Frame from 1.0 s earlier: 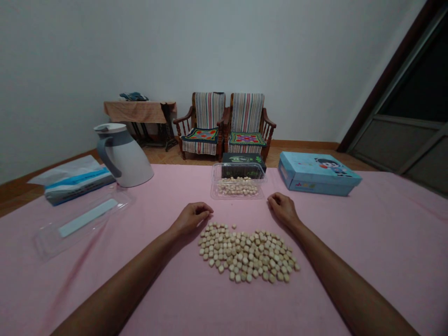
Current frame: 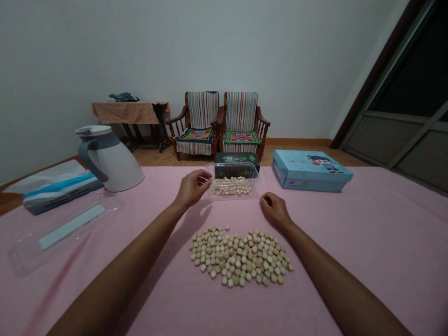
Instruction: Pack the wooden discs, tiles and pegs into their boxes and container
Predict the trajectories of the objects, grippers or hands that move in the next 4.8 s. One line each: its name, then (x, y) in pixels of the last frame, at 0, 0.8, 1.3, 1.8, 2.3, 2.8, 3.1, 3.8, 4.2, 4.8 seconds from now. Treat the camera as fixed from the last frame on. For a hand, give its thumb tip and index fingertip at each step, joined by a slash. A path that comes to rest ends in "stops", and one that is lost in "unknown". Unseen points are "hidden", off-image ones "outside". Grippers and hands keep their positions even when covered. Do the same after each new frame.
small wooden disc: (214, 229) (214, 229) (214, 229) (219, 212) hidden hidden hidden hidden hidden hidden
small wooden disc: hidden (221, 228) (221, 228) (221, 228) (221, 228) (223, 213) (223, 191) hidden hidden hidden
small wooden disc: (227, 228) (227, 228) (227, 228) (227, 228) (227, 228) (227, 228) (227, 228) (225, 188) hidden hidden
left hand: (212, 183)/(212, 181) (207, 226)/(213, 226) (215, 218)/(219, 217) (215, 214)/(221, 215) (218, 223)/(222, 222) (219, 213)/(224, 213) (222, 193)/(226, 192) (221, 190)/(225, 189) (214, 222)/(220, 222) (213, 195)/(220, 192)

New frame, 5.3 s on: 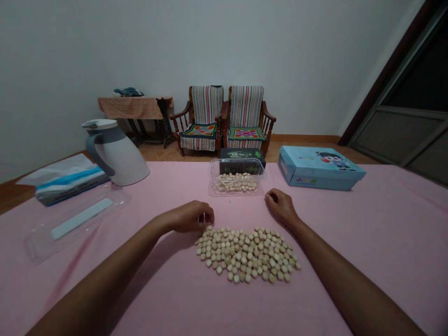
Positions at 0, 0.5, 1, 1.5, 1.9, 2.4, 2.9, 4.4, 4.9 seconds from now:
small wooden disc: (218, 230) (215, 226) (218, 184) hidden hidden hidden hidden hidden hidden
small wooden disc: hidden hidden (211, 226) (213, 221) (217, 175) hidden hidden hidden hidden
left hand: (204, 226)/(213, 226) (210, 229)/(217, 229) (219, 185)/(221, 183) (212, 222)/(218, 223) (217, 177)/(221, 173) (194, 235)/(205, 235) (196, 238)/(208, 235) (218, 207)/(223, 207) (227, 222)/(231, 221)

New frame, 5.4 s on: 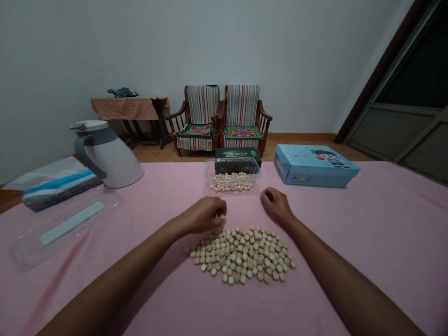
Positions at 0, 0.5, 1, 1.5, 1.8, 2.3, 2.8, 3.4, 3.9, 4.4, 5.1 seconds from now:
pile of wooden discs: (242, 254) (242, 254) (242, 254) (242, 254) (245, 254) (255, 248) stops
small wooden disc: hidden (219, 230) (219, 204) hidden hidden hidden hidden hidden hidden hidden hidden
small wooden disc: hidden hidden hidden hidden hidden hidden hidden (219, 221) (211, 179) hidden hidden
left hand: (220, 219)/(224, 218) (218, 226)/(219, 222) (216, 206)/(220, 207) (213, 225)/(215, 213) (214, 275)/(212, 225) (234, 254)/(236, 221) (216, 223)/(221, 222) (215, 224)/(221, 224) (211, 180)/(215, 176) (213, 226)/(217, 225) (222, 221)/(228, 218)

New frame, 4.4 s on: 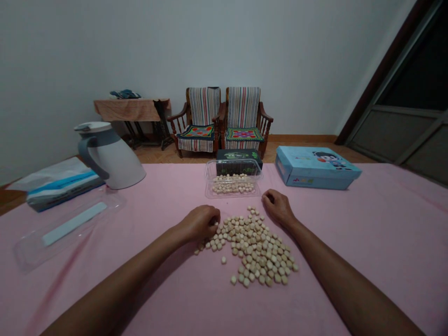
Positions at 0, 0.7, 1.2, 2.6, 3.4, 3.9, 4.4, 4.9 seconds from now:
small wooden disc: hidden (227, 217) (219, 173) hidden hidden hidden hidden hidden
small wooden disc: hidden hidden hidden hidden hidden hidden (257, 214) (254, 190)
left hand: (214, 227)/(218, 227) (223, 223)/(229, 220) (219, 176)/(221, 170) (187, 205)/(194, 208) (167, 223)/(166, 252) (206, 220)/(212, 225) stops
right hand: (266, 197)/(264, 201) (265, 198)/(264, 201) (266, 197)/(264, 201) (244, 177)/(242, 174) (252, 211)/(246, 211) (253, 205)/(249, 205) (263, 207)/(257, 207) (257, 192)/(252, 191)

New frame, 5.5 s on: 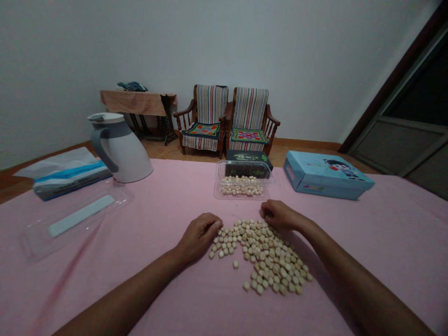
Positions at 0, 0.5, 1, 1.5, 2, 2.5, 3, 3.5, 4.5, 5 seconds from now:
small wooden disc: hidden hidden hidden hidden hidden hidden hidden hidden (235, 224) (243, 190)
right hand: (271, 219)/(265, 220) (270, 190)/(264, 190) (278, 217)/(272, 217) (265, 214)/(258, 214) (264, 222)/(259, 224) (256, 211)/(251, 212) (255, 216)/(250, 218) (249, 213)/(243, 214) (241, 222)/(236, 222) (250, 193)/(243, 192)

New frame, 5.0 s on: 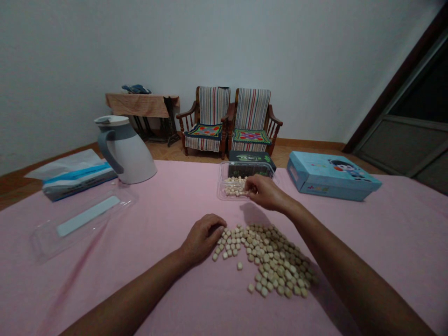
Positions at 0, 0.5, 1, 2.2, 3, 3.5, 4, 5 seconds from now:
small wooden disc: (239, 226) (236, 224) (248, 180) hidden hidden hidden hidden hidden
left hand: (223, 229)/(228, 229) (214, 224)/(221, 223) stops
right hand: (254, 194)/(247, 193) (237, 224)/(236, 223) (252, 182)/(248, 179) (260, 221)/(256, 222) (260, 194)/(253, 195) (254, 226)/(249, 228) (262, 208)/(255, 209) (260, 222)/(255, 223)

